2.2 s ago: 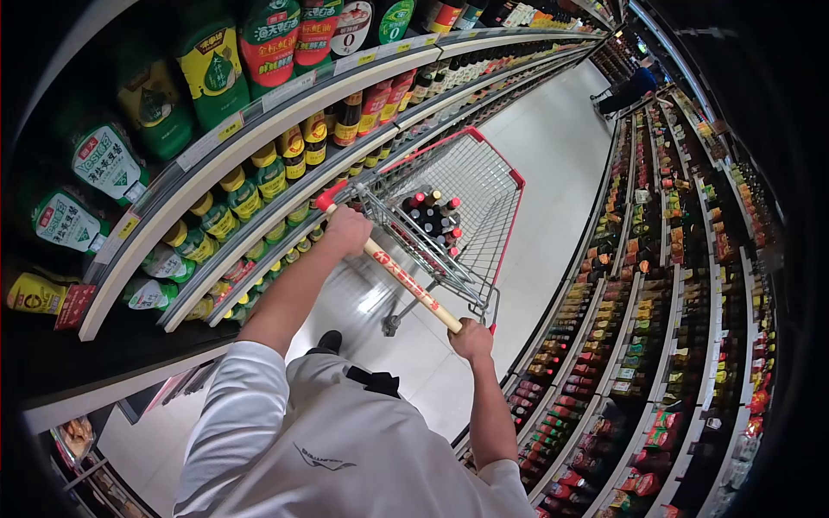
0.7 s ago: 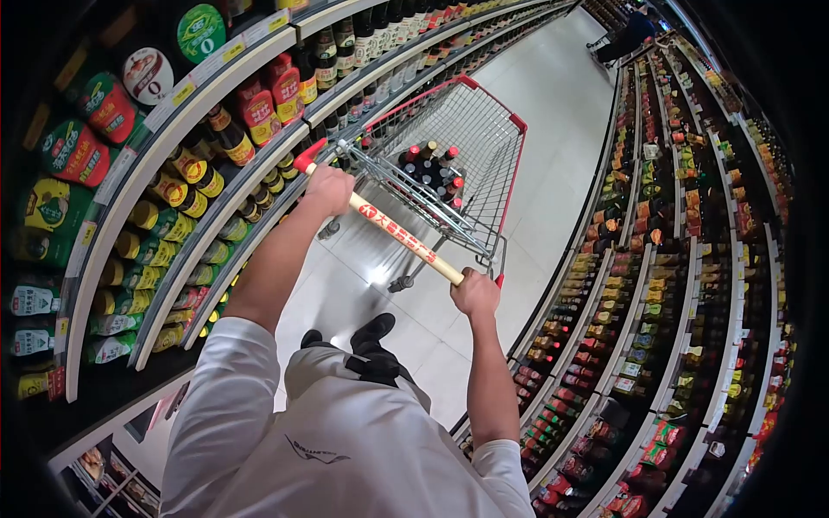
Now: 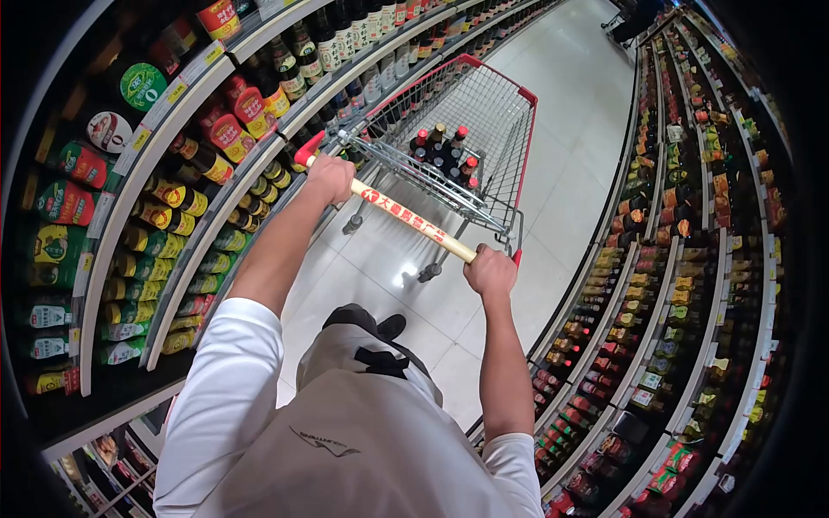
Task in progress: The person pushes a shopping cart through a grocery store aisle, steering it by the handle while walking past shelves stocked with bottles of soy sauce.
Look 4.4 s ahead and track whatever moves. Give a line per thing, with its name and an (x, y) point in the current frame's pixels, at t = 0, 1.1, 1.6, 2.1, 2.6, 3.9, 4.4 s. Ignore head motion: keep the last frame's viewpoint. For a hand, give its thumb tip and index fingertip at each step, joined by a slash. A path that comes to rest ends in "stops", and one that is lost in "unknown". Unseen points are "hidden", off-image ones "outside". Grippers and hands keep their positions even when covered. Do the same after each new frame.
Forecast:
wire shopping cart with red trim: (440, 158) (467, 101) (467, 80) (476, 68) (492, 57) (522, 45) (524, 38)
left hand: (343, 186)/(341, 185) (400, 120)/(398, 120) (420, 95)/(418, 100) (434, 83)/(433, 86) (451, 69)/(450, 72) (466, 53)/(464, 53) (471, 44)/(469, 45)
right hand: (474, 262)/(481, 259) (513, 189)/(522, 188) (523, 165)/(531, 165) (534, 143)/(542, 145) (546, 128)/(552, 127) (557, 104)/(561, 103) (558, 96)/(563, 96)

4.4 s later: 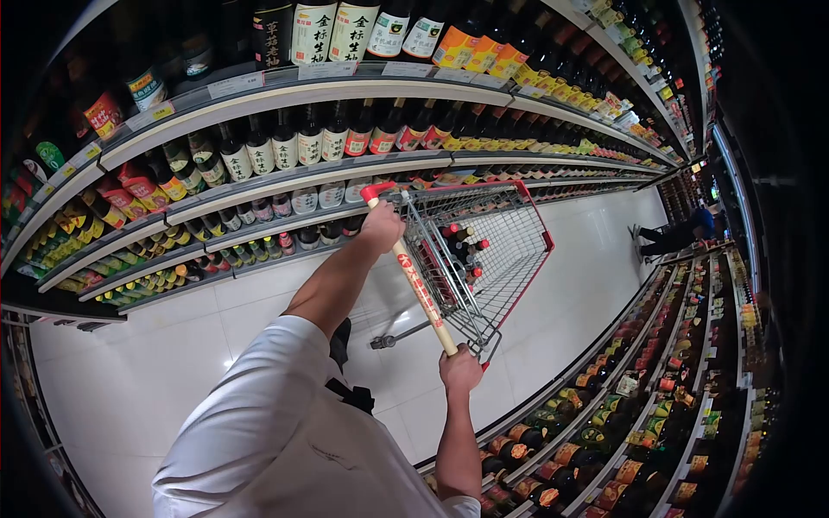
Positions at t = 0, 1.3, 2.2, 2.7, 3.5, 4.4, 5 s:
wire shopping cart with red trim: (466, 259) (497, 238) (512, 232) (526, 240) (536, 244) (526, 253) (509, 255)
left hand: (389, 234)/(388, 234) (439, 223)/(435, 223) (460, 220)/(457, 222) (465, 215)/(463, 216) (331, 405)/(321, 408) (353, 380)/(350, 377) (333, 438)/(328, 439)
right hand: (447, 354)/(457, 354) (488, 331)/(495, 333) (506, 322)/(513, 326) (509, 321)/(515, 324) (504, 320)/(512, 315) (500, 321)/(515, 305) (508, 317)/(516, 314)

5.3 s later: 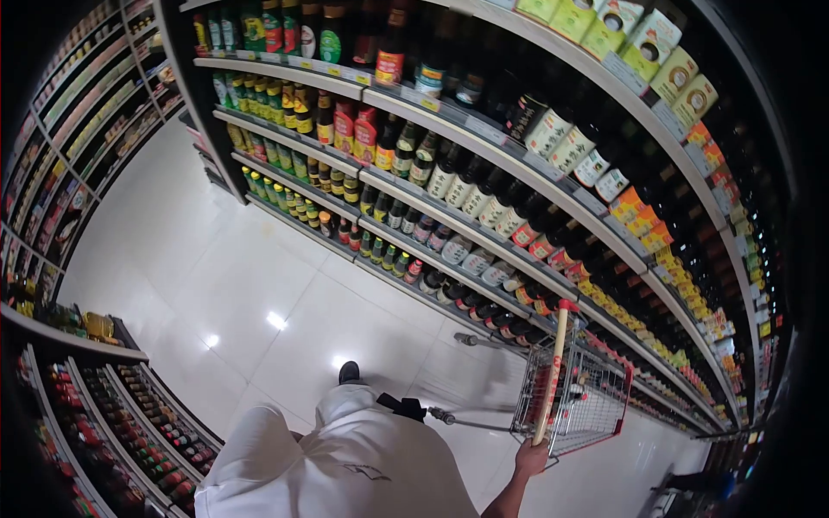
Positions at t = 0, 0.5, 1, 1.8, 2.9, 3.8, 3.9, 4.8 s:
wire shopping cart with red trim: (573, 391) (579, 390) (579, 394) (584, 402) (592, 407) (588, 391) (591, 391) (619, 425)
left hand: (287, 415)/(282, 414) (319, 414)/(315, 410) (349, 378)/(346, 376) (371, 386)/(364, 383) (548, 354)/(556, 351) (551, 374)/(549, 372) (554, 374)/(553, 371) (590, 397)/(593, 394)
right hand: (532, 440)/(538, 443) (531, 441)/(538, 443) (531, 439)/(536, 444) (530, 437)/(535, 443) (526, 454)/(528, 460) (523, 471)/(522, 478) (527, 471)/(525, 477) (565, 483)/(565, 486)

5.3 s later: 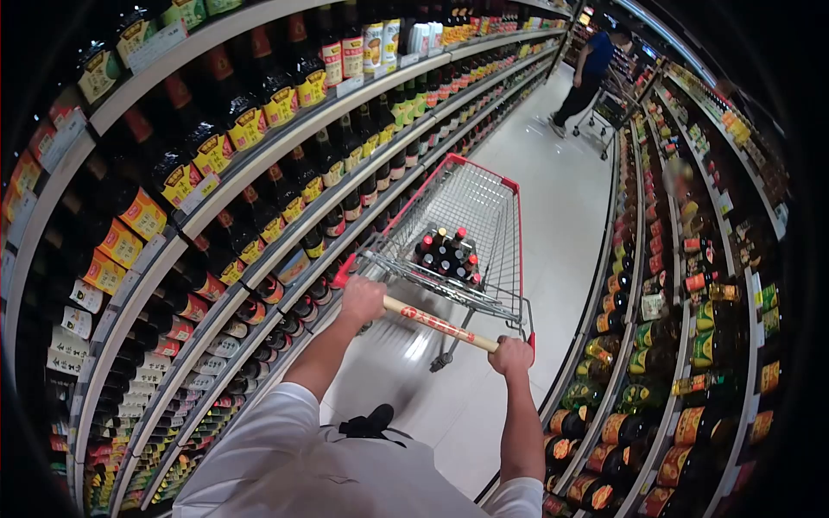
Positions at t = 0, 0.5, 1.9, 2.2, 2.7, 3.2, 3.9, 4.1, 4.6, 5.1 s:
wire shopping cart with red trim: (447, 255) (446, 234) (443, 188) (446, 179) (459, 165) (472, 153) (484, 137) (487, 133) (496, 131) (499, 131)
left hand: (379, 302)/(378, 299) (384, 274)/(381, 274) (405, 218)/(403, 217) (409, 208)/(407, 207) (422, 190)/(418, 188) (436, 171)/(433, 168) (449, 154)/(447, 152) (452, 150)/(450, 149) stops
right hand: (495, 352)/(500, 349) (492, 337)/(498, 338) (498, 280)/(502, 281) (496, 271)/(502, 275) (506, 251)/(506, 256) (516, 225)/(518, 225) (525, 199)/(525, 198) (527, 192)/(526, 192) (531, 189)/(530, 186) (505, 177)/(508, 175)

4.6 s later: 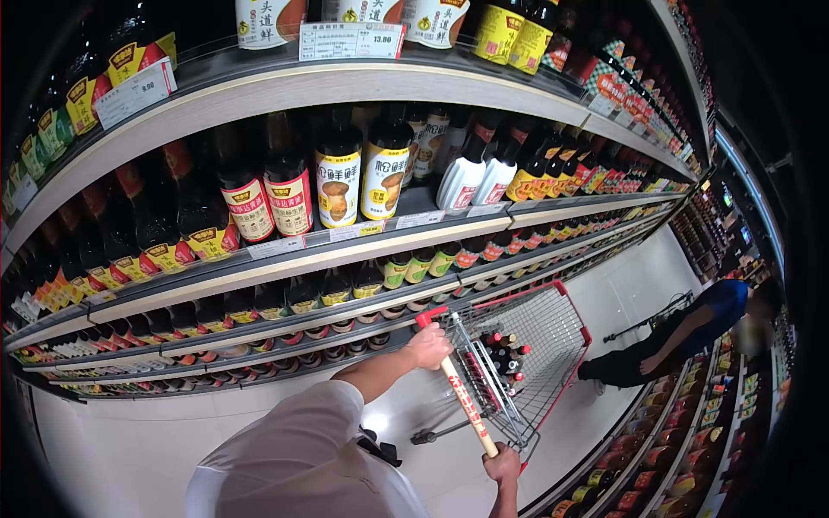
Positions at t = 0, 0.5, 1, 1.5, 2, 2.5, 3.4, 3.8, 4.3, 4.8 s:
wire shopping cart with red trim: (505, 363) (507, 367) (511, 360) (511, 348) (519, 344) (535, 346) (522, 347) (522, 346) (525, 345) (532, 341)
left hand: (438, 358)/(438, 354) (435, 360)/(434, 356) (436, 360)/(437, 355) (440, 361)/(441, 356) (443, 361)/(442, 355) (455, 359)/(453, 355) (452, 360)/(452, 355) (452, 360)/(452, 355) (457, 360)/(457, 355) (467, 356)/(467, 353)
right hand: (486, 457)/(493, 449) (465, 430)/(475, 425) (449, 407)/(440, 396) (450, 402)/(445, 392) (443, 381)/(444, 381) (452, 376)/(455, 378) (453, 380)/(456, 380) (451, 379)/(455, 379) (455, 379)/(460, 380) (466, 377)/(469, 377)

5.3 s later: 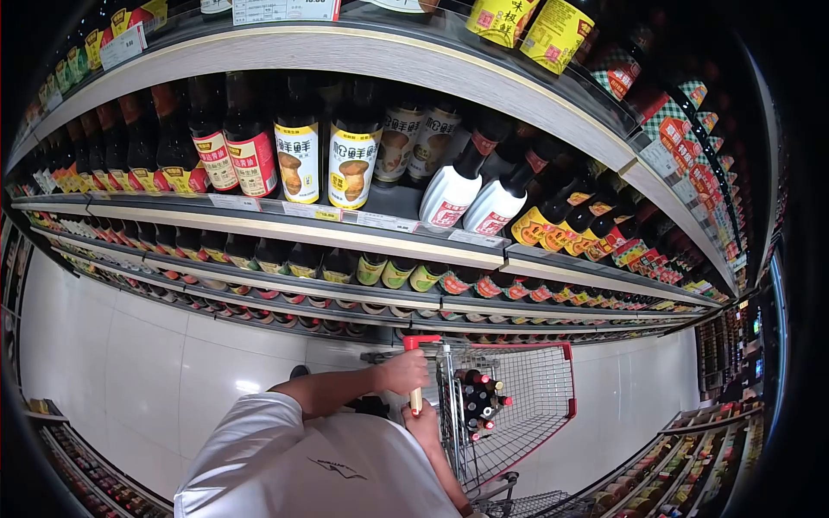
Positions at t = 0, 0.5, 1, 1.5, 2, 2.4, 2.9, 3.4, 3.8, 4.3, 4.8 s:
wire shopping cart with red trim: (490, 401) (496, 405) (498, 401) (496, 389) (510, 386) (524, 386) (555, 392) (575, 394) (580, 395) (583, 394) (589, 385)
left hand: (414, 387)/(415, 383) (419, 388)/(421, 383) (425, 385)/(423, 382) (435, 384)/(440, 381) (454, 385)/(454, 382) (474, 387)/(473, 384) (499, 383)/(503, 381) (525, 380)/(530, 376) (529, 381)/(537, 372) (534, 376)/(542, 370) (546, 371)/(552, 366)
right hand: (405, 406)/(410, 408) (410, 406)/(414, 407) (417, 406)/(427, 405) (436, 472)/(446, 469) (460, 490)/(461, 493) (483, 487)/(482, 492) (509, 483)/(507, 484) (533, 474)/(531, 475) (540, 471)/(540, 471) (546, 466)/(547, 467) (558, 458)/(558, 459)

